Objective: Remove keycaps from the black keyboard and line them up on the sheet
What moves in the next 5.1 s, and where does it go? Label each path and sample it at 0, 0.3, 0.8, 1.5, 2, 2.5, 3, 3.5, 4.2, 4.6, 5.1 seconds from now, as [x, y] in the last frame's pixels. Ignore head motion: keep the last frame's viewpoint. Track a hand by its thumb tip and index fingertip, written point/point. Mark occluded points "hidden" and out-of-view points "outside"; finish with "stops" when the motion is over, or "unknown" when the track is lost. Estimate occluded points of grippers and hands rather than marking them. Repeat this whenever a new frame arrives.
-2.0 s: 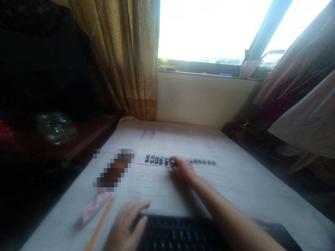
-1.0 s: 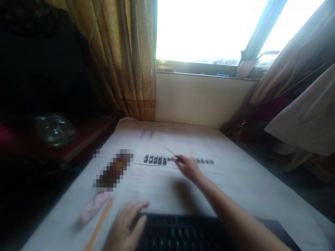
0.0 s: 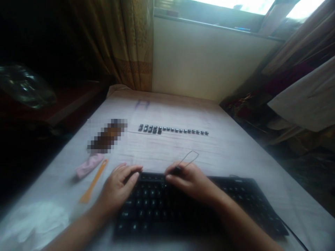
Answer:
wire keycap puller: [177, 169] [173, 175] [169, 179] [179, 172] hidden hidden hidden [167, 152] [168, 132] [169, 132] [187, 130]
black keycap: hidden hidden hidden [160, 180] [156, 177] [152, 174] [153, 163] [154, 151] [164, 133] stops
left hand: [137, 173]/[141, 169] [137, 174]/[141, 170] [137, 174]/[142, 170] [142, 183]/[145, 172] [149, 190]/[151, 187] [151, 180]/[152, 176] [152, 166]/[153, 166] [146, 160]/[147, 155] [134, 155]/[136, 153] [134, 156]/[136, 153] [135, 156]/[138, 155]
right hand: [167, 177]/[165, 178] [165, 182]/[162, 184] [162, 182]/[161, 187] [168, 175]/[164, 180] [163, 183]/[159, 184] [154, 180]/[152, 174] [156, 167]/[153, 166] [159, 152]/[156, 150] [166, 134]/[164, 133] [167, 134]/[164, 132] [179, 128]/[178, 135]

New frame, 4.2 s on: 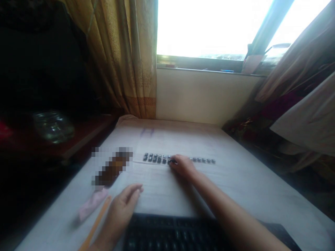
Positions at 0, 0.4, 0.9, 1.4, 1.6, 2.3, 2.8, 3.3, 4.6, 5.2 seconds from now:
wire keycap puller: [174, 161] [174, 161] [192, 160] [230, 178] [213, 194] [190, 223] [186, 228] [203, 204] hidden [189, 165]
black keycap: hidden hidden hidden hidden hidden hidden hidden [184, 229] [173, 223] [183, 167]
left hand: [139, 190]/[141, 187] [139, 192]/[141, 187] [140, 192]/[143, 190] [141, 194]/[145, 199] [141, 193]/[144, 198] [142, 194]/[145, 201] [143, 197]/[147, 201] [145, 198]/[148, 202] [176, 228]/[177, 220] [140, 193]/[142, 184]
right hand: [172, 163]/[170, 162] [173, 163]/[170, 161] [184, 159]/[184, 165] [222, 175]/[212, 187] [200, 201]/[199, 200] [182, 233]/[180, 237] [180, 233]/[178, 240] [188, 210]/[186, 220] [176, 230]/[169, 220] [184, 170]/[181, 167]

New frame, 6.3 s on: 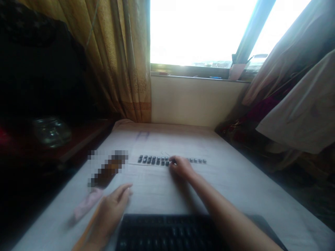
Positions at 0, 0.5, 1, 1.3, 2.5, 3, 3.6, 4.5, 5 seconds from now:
wire keycap puller: [174, 162] [200, 167] [189, 198] [184, 205] [181, 222] [201, 192] [188, 211] [185, 172] [185, 162]
black keycap: hidden hidden hidden hidden hidden [179, 210] [168, 220] [164, 221] [177, 162]
left hand: [127, 190]/[131, 187] [129, 190]/[131, 186] [133, 194]/[134, 189] [133, 194]/[134, 190] [134, 195]/[135, 191] [136, 198]/[137, 193] [166, 230]/[166, 214] [166, 228]/[164, 221] [132, 192]/[133, 187]
right hand: [171, 164]/[168, 161] [195, 160]/[187, 172] [178, 204]/[179, 205] [180, 215]/[176, 216] [177, 228]/[173, 231] [187, 201]/[184, 204] [179, 215]/[174, 217] [169, 226]/[165, 224] [180, 165]/[177, 163]

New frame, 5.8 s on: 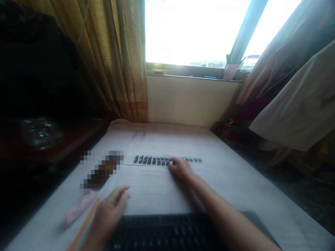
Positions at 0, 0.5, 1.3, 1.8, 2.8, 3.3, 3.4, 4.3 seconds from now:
wire keycap puller: [173, 162] [189, 158] [193, 203] [188, 209] [183, 220] [183, 221] [183, 217] [191, 205]
left hand: [126, 193]/[127, 189] [126, 194]/[128, 190] [129, 195]/[130, 190] [129, 195]/[130, 190] [129, 195]/[130, 190] [133, 201]/[134, 195] [134, 200]/[135, 195] [149, 213]/[148, 203]
right hand: [170, 165]/[168, 161] [181, 155]/[179, 162] [185, 211]/[183, 212] [183, 217]/[178, 217] [178, 224]/[175, 229] [178, 229]/[173, 229] [178, 227]/[174, 229] [179, 212]/[178, 213]

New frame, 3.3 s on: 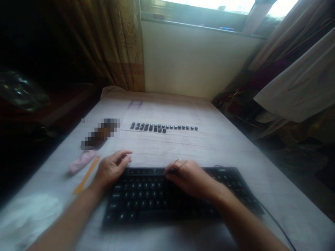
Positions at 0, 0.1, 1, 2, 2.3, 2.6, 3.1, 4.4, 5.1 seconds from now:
wire keycap puller: [173, 171] [174, 168] [181, 158] [164, 176] [176, 163] [180, 130] [172, 129] [202, 138] [232, 158]
black keycap: hidden hidden [162, 170] [154, 173] [163, 160] [173, 131] [167, 131] stops
left hand: [129, 157]/[131, 154] [130, 157]/[131, 154] [143, 165]/[143, 158] [158, 178]/[154, 173] [147, 166]/[148, 165] [123, 149]/[123, 148] [123, 152]/[124, 151] [121, 152]/[123, 150] [110, 163]/[117, 154]
right hand: [168, 176]/[164, 176] [168, 175]/[165, 176] [170, 163]/[169, 164] [159, 178]/[157, 173] [167, 162]/[162, 159] [174, 134]/[172, 131] [169, 132]/[167, 129] [199, 138]/[196, 139] [226, 157]/[226, 163]

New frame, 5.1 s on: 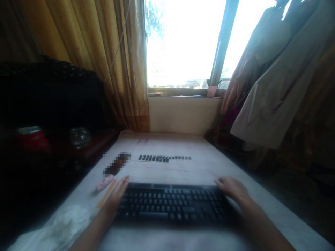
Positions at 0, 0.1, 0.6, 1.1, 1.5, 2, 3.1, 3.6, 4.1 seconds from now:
wire keycap puller: [220, 181] [218, 179] [200, 158] [190, 163] [178, 168] [170, 176] [171, 173] [173, 170] [169, 174]
black keyboard: [176, 204] [175, 202] [173, 205] [169, 207] [168, 202] [168, 198] [166, 192] [167, 187] [167, 187]
left hand: [126, 181]/[130, 177] [125, 181]/[130, 177] [128, 173]/[132, 174] [127, 175]/[130, 177] [129, 175]/[132, 177] [131, 175]/[133, 177] [132, 175]/[134, 179] [142, 182]/[143, 178] [158, 185]/[159, 185]
right hand: [215, 179]/[218, 187] [213, 178]/[215, 185] [200, 150]/[194, 159] [182, 159]/[186, 166] [171, 169]/[174, 172] [166, 181]/[165, 181] [166, 174]/[167, 177] [166, 172]/[166, 174] [163, 176]/[161, 175]

